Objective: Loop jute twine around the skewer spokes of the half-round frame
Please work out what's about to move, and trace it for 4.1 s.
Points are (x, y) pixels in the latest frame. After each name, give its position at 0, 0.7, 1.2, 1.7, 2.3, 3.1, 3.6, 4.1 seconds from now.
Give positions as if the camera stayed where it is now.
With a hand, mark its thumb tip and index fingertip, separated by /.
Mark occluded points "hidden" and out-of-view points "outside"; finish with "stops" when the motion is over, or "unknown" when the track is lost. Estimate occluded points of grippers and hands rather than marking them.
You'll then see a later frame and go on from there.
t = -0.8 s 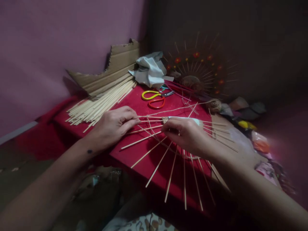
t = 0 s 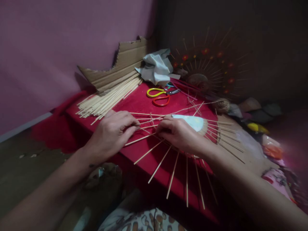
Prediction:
half-round frame with skewer spokes: (187, 126) (188, 128) (189, 128) (189, 128) stops
jute twine strand: (151, 121) (147, 133) (143, 136) (142, 137) (142, 132) (149, 122) (147, 107) (147, 97)
left hand: (140, 127)/(140, 130) (134, 143)/(132, 146) (131, 145)/(130, 148) (127, 144)/(128, 146) (127, 140)/(129, 139) (144, 119)/(146, 119) (143, 112)/(143, 113) (141, 107)/(136, 108)
right hand: (160, 132)/(158, 136) (161, 140)/(159, 144) (153, 135)/(152, 137) (154, 132)/(152, 135) (158, 131)/(155, 135) (166, 136)/(165, 137) (164, 142)/(162, 142) (164, 140)/(162, 140)

